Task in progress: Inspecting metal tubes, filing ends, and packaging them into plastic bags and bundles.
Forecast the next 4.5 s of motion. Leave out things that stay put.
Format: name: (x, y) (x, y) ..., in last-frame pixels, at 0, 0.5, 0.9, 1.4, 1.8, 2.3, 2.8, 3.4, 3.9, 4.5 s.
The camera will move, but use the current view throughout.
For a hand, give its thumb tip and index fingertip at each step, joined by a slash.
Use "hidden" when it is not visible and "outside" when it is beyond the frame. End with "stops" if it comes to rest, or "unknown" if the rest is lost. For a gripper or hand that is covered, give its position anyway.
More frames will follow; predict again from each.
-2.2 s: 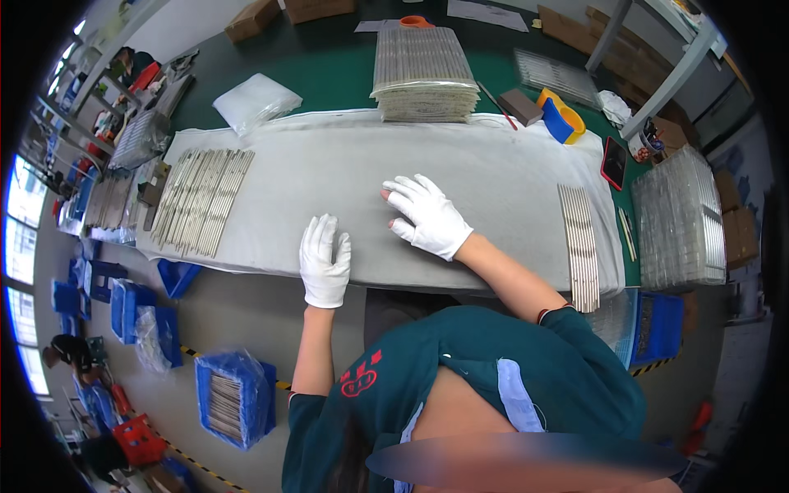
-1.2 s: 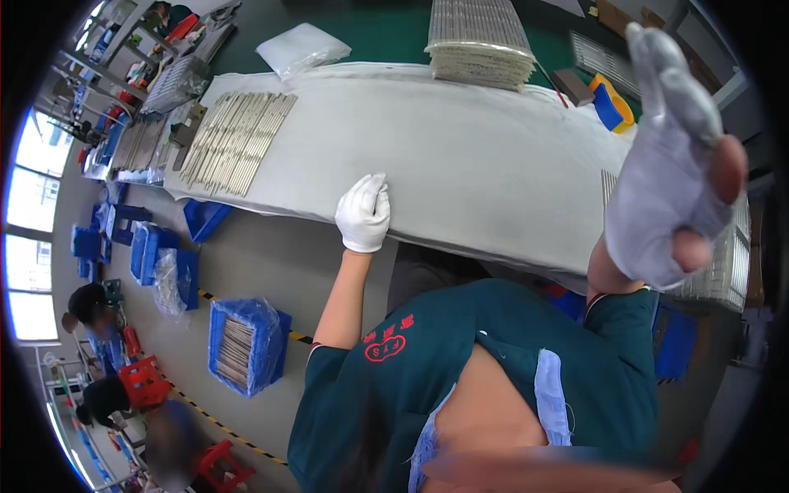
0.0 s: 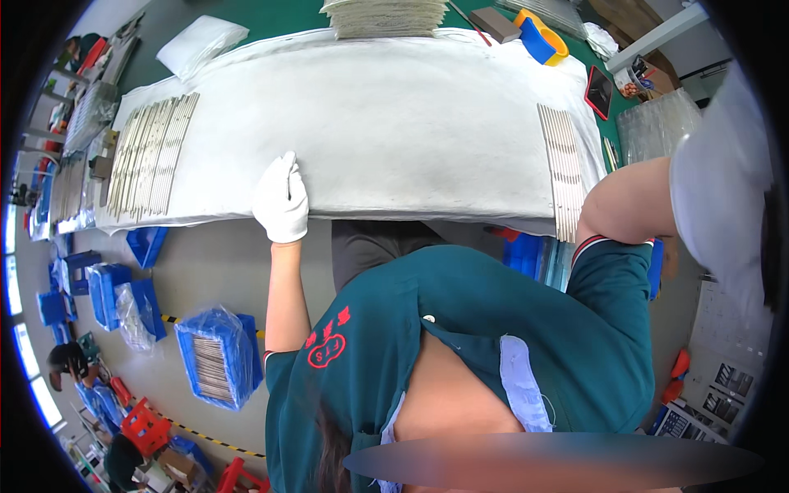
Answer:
flat metal file with red handle: (470, 23) (470, 23) (470, 23) (467, 15) outside (439, 72) (390, 93) stops
batch of metal tubes: (165, 154) (165, 154) (165, 154) (165, 154) (165, 154) (165, 154) (167, 143) (207, 144) (251, 150) (270, 146)
left hand: (291, 170)/(291, 155) (289, 173)/(291, 157) (299, 170)/(300, 156) (300, 169)/(300, 158) (306, 163)/(305, 153) (293, 165)/(287, 155) (175, 148)/(155, 146) (225, 139)/(199, 129) (203, 140)/(179, 131) (262, 131)/(245, 124)

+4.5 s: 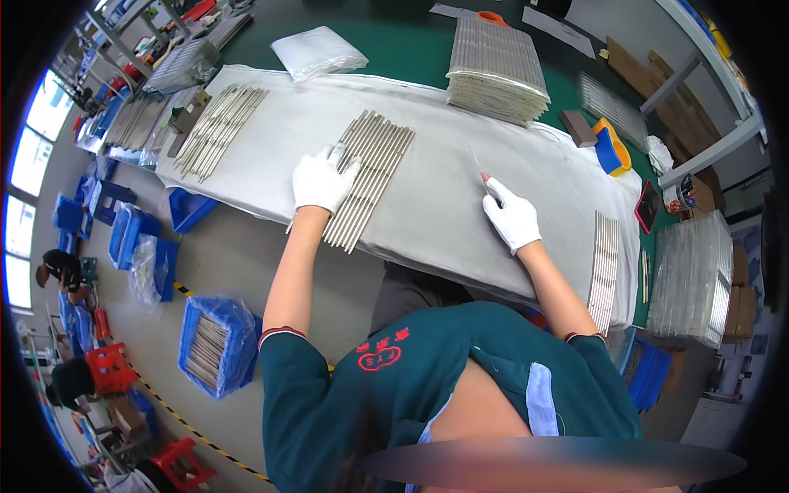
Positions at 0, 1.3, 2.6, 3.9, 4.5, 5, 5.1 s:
flat metal file with red handle: (480, 169) (510, 152) (520, 158) (528, 170) stops
batch of metal tubes: (362, 179) (378, 189) (387, 185) (374, 197) (372, 202) (378, 197) (380, 196)
left hand: (356, 161)/(340, 148) (318, 239)/(300, 212) (385, 177)/(364, 149) (370, 181)/(349, 157) (281, 243)/(262, 220) (344, 235)/(317, 214) (345, 235)/(315, 213)
right hand: (489, 199)/(487, 177) (512, 184)/(512, 164) (528, 187)/(526, 174) (377, 147)/(364, 129) (455, 182)/(451, 149) (528, 209)/(536, 189) (530, 207)/(536, 188)

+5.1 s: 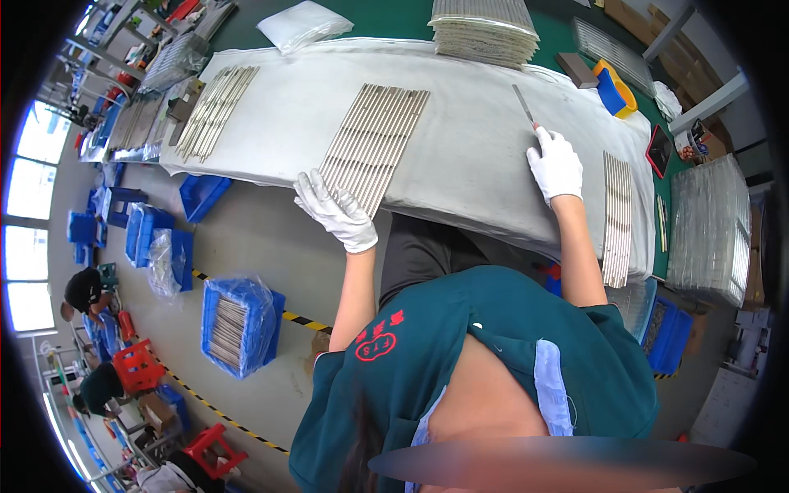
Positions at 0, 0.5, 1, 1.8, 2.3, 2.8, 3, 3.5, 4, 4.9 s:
flat metal file with red handle: (529, 113) (529, 122) (511, 114) (499, 120) (497, 119) (498, 114) (498, 118) (492, 114) (489, 117) (501, 170)
batch of metal tubes: (374, 148) (370, 148) (376, 147) (345, 145) (342, 147) (334, 147) stops
thin metal tube: hidden hidden hidden (400, 160) (400, 160) (410, 129) (420, 129) (426, 144) (439, 156) (451, 217)
left hand: (342, 189)/(312, 172) (282, 200)/(257, 187) (385, 147)/(368, 120) (324, 127)/(307, 109) (305, 120)/(294, 111) (421, 170)/(394, 135) (449, 183)/(422, 152) (450, 152)/(439, 153) (447, 148)/(436, 144) (449, 214)/(459, 238)
right hand: (533, 149)/(538, 130) (540, 147)/(543, 139) (516, 141)/(516, 113) (510, 148)/(507, 132) (510, 148)/(507, 132) (510, 142)/(506, 128) (509, 144)/(504, 130) (508, 145)/(503, 126) (506, 147)/(501, 128) (530, 203)/(519, 179)

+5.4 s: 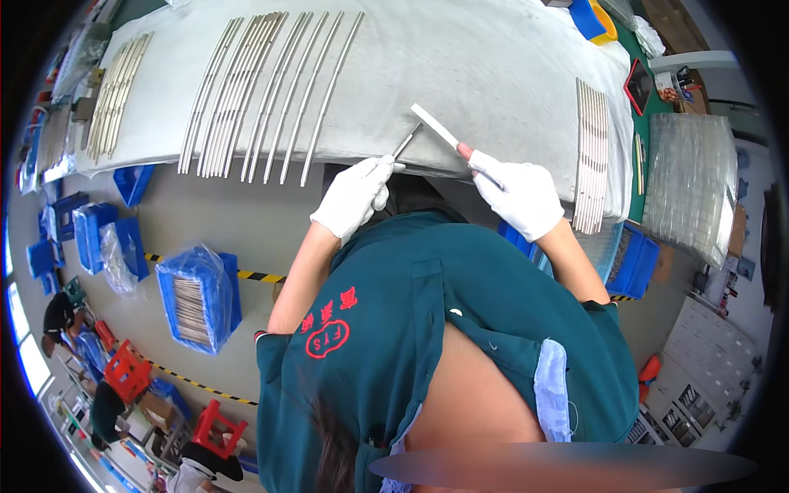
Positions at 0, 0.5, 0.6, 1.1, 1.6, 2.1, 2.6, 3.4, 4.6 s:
flat metal file with red handle: (444, 133) (438, 152) (425, 139) (429, 130) (439, 152) (443, 154) (419, 126) (450, 142) (420, 123)
left hand: (390, 159)/(399, 171) (391, 167)/(405, 175) (393, 168)/(407, 177) (390, 167)/(404, 173) (392, 171)/(405, 175) (393, 166)/(408, 177) stops
right hand: (481, 177)/(464, 151) (478, 188)/(457, 167) (468, 176)/(446, 154) (466, 172)/(449, 149) (483, 191)/(458, 167) (484, 196)/(462, 170) (465, 173)/(445, 151) (476, 198)/(465, 161) (454, 185)/(435, 143)

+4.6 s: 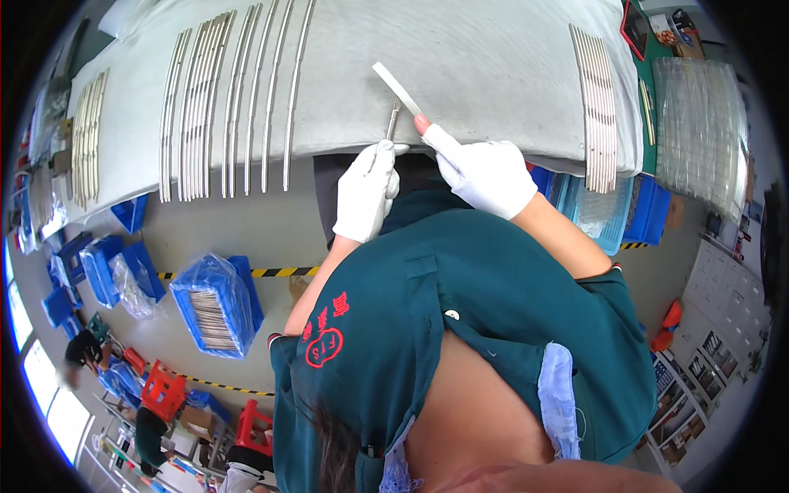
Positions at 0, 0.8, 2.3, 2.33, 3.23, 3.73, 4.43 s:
flat metal file with red handle: (403, 96) (437, 67) (441, 106) (440, 106) (421, 129) (414, 108) (418, 125)
thin metal tube: (386, 145) (430, 157) (570, 77) stops
thin metal tube: (295, 92) (295, 92) (377, 153) (377, 153) (383, 153) stops
left hand: (386, 142)/(404, 151) (422, 170)/(432, 169) (372, 158)/(391, 167) (373, 158)/(392, 169) (381, 155)/(392, 155) stops
right hand: (451, 157)/(423, 115) (470, 130)/(448, 132) (481, 158)/(462, 122) (481, 158)/(461, 123) (467, 167)/(438, 142) (462, 158)/(435, 136) (467, 171)/(441, 144)

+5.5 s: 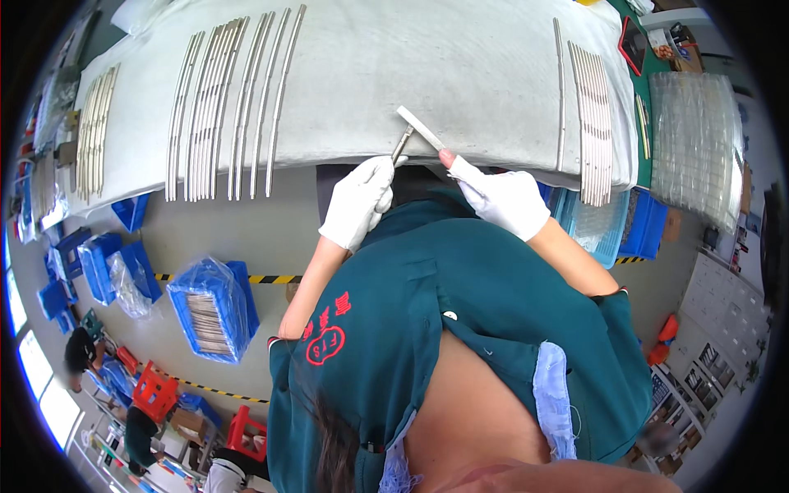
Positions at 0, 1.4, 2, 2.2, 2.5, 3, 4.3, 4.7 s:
flat metal file with red handle: (427, 133) (554, 93) (542, 65) (548, 54) (456, 85) (419, 127) (425, 109) (415, 135)
thin metal tube: (390, 165) (567, 91) (558, 88) (573, 94) stops
thin metal tube: (280, 100) (279, 80) (320, 63) (328, 63) (359, 119) (374, 182) (385, 163) (386, 163)
left hand: (388, 165)/(401, 165) (282, 110)/(261, 94) (318, 65)/(313, 55) (327, 70)/(324, 59) (350, 125)/(373, 129) (374, 168)/(394, 178) (384, 169)/(388, 164) (384, 168)/(395, 165)
right hand: (463, 181)/(443, 151) (545, 158)/(553, 130) (543, 122)/(535, 99) (549, 125)/(545, 87) (491, 136)/(479, 103) (468, 169)/(448, 143) (476, 163)/(453, 138) (468, 174)/(444, 153)

